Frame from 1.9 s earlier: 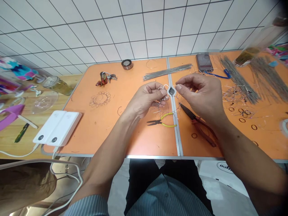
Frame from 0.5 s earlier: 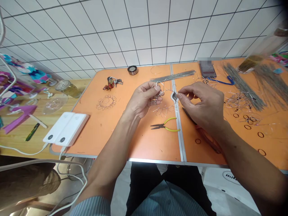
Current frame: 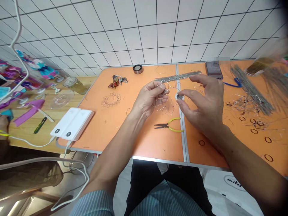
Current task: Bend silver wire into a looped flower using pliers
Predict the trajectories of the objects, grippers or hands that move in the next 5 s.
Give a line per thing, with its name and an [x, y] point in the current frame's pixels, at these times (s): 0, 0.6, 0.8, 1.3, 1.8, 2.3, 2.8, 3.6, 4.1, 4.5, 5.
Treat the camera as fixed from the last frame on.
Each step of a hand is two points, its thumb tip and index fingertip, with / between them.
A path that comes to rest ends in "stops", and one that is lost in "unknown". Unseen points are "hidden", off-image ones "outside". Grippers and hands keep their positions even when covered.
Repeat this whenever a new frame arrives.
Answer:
looped silver wire flower: [165, 99] [166, 98] [166, 98] [162, 92] [138, 72] [132, 69] [139, 75] [142, 76] [142, 76] [160, 97] [160, 106]
left hand: [170, 83]/[162, 88] [170, 82]/[162, 87] [169, 82]/[162, 87] [166, 78]/[157, 84] [128, 63]/[125, 69] [123, 58]/[121, 66] [130, 62]/[127, 69] [132, 65]/[130, 70] [134, 62]/[132, 68] [153, 86]/[151, 87] [157, 97]/[154, 98]
right hand: [180, 98]/[176, 96] [175, 103]/[169, 104] [177, 102]/[169, 104] [179, 102]/[171, 102] [165, 103]/[162, 103] [150, 100]/[149, 102] [148, 102]/[149, 102] [148, 109]/[147, 106] [160, 110]/[154, 108] [181, 113]/[176, 110] [188, 107]/[185, 104]

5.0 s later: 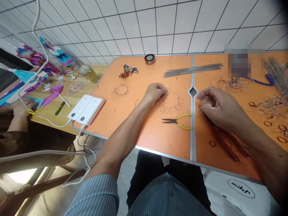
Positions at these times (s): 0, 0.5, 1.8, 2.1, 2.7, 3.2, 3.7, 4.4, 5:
yellow-handled pliers: [176, 121] [176, 121] [179, 126] [181, 126] [175, 128] [175, 130] [175, 130] [172, 134] [172, 137]
short thin wire piece: [196, 97] [188, 105] [156, 127] [155, 129] [158, 130] [160, 128] [160, 128] [158, 131] [158, 132]
left hand: [168, 91]/[165, 92] [169, 95]/[169, 95] [156, 127]/[155, 128] [156, 129]/[154, 131] [159, 130]/[159, 133] [159, 129]/[160, 131] [160, 130]/[159, 133] [158, 131]/[158, 136] [160, 133]/[157, 135]
right hand: [203, 104]/[199, 101] [194, 112]/[189, 109] [180, 129]/[180, 129] [180, 128]/[181, 130] [175, 132]/[180, 134] [173, 132]/[179, 133] [176, 133]/[182, 137] [172, 139]/[179, 142] [171, 139]/[183, 149]

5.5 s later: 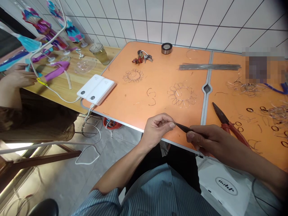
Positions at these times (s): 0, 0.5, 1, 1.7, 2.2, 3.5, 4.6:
yellow-handled pliers: [189, 130] [191, 126] [195, 120] [198, 121] stops
short thin wire piece: [174, 123] [173, 119] [174, 118] [182, 124] [204, 102] [192, 90] [195, 86]
left hand: [179, 124]/[173, 126] [174, 117]/[171, 120] [176, 116]/[172, 119] [185, 114]/[183, 118] [184, 106]/[178, 111] [178, 82]/[175, 87] [185, 83]/[181, 86]
right hand: [183, 136]/[198, 147] [188, 127]/[193, 140] [195, 121]/[200, 126] [188, 136]/[181, 139] [207, 102]/[204, 107] [193, 91]/[194, 92] [197, 87]/[198, 87]

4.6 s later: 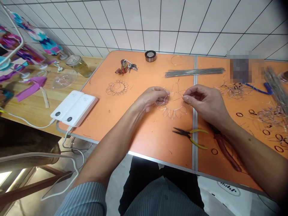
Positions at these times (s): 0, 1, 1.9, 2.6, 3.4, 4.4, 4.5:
looped silver wire flower: [173, 102] [177, 104] [177, 101] [176, 100] [177, 103] [179, 106] [179, 106]
left hand: [171, 93]/[168, 96] [171, 92]/[169, 99] [172, 93]/[171, 96] [173, 92]/[173, 97] [176, 93]/[174, 98] [179, 96]/[176, 101] [178, 96]/[177, 101]
right hand: [183, 97]/[185, 97] [185, 95]/[187, 95] [185, 95]/[187, 96] [189, 92]/[189, 93] [187, 94]/[184, 98] [206, 81]/[203, 81] [213, 77]/[212, 74]

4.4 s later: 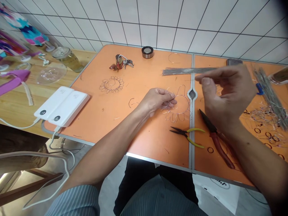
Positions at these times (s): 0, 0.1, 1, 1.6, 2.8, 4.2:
right hand: [205, 80]/[202, 80] [213, 76]/[212, 73] [191, 84]/[191, 92] [181, 91]/[187, 100] unknown

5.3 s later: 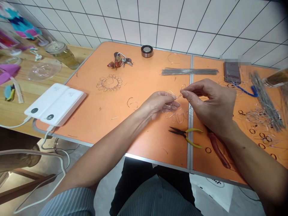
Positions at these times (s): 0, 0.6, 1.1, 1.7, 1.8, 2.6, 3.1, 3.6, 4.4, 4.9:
looped silver wire flower: [174, 106] [176, 104] [177, 104] [177, 103] [176, 103] [175, 102] [178, 102] [178, 101] [179, 103] [175, 105]
yellow-handled pliers: [185, 134] [185, 134] [185, 134] [185, 134] [185, 134] [185, 134] [186, 136] [190, 139] [203, 102] [200, 104]
left hand: [178, 96]/[175, 100] [178, 93]/[178, 101] [178, 94]/[178, 97] [177, 94]/[176, 96] [176, 94]/[176, 95] [173, 92]/[169, 94] [175, 94]/[173, 95] [177, 92]/[174, 95] [183, 93]/[177, 97] [183, 95]/[178, 97]
right hand: [185, 91]/[184, 94] [185, 91]/[184, 92] [187, 89]/[184, 92] [188, 88]/[185, 92] [189, 88]/[185, 92] [207, 113]/[199, 110] [192, 139]/[191, 137] [198, 142]/[192, 142] [186, 113]/[194, 111] [185, 115]/[191, 112]

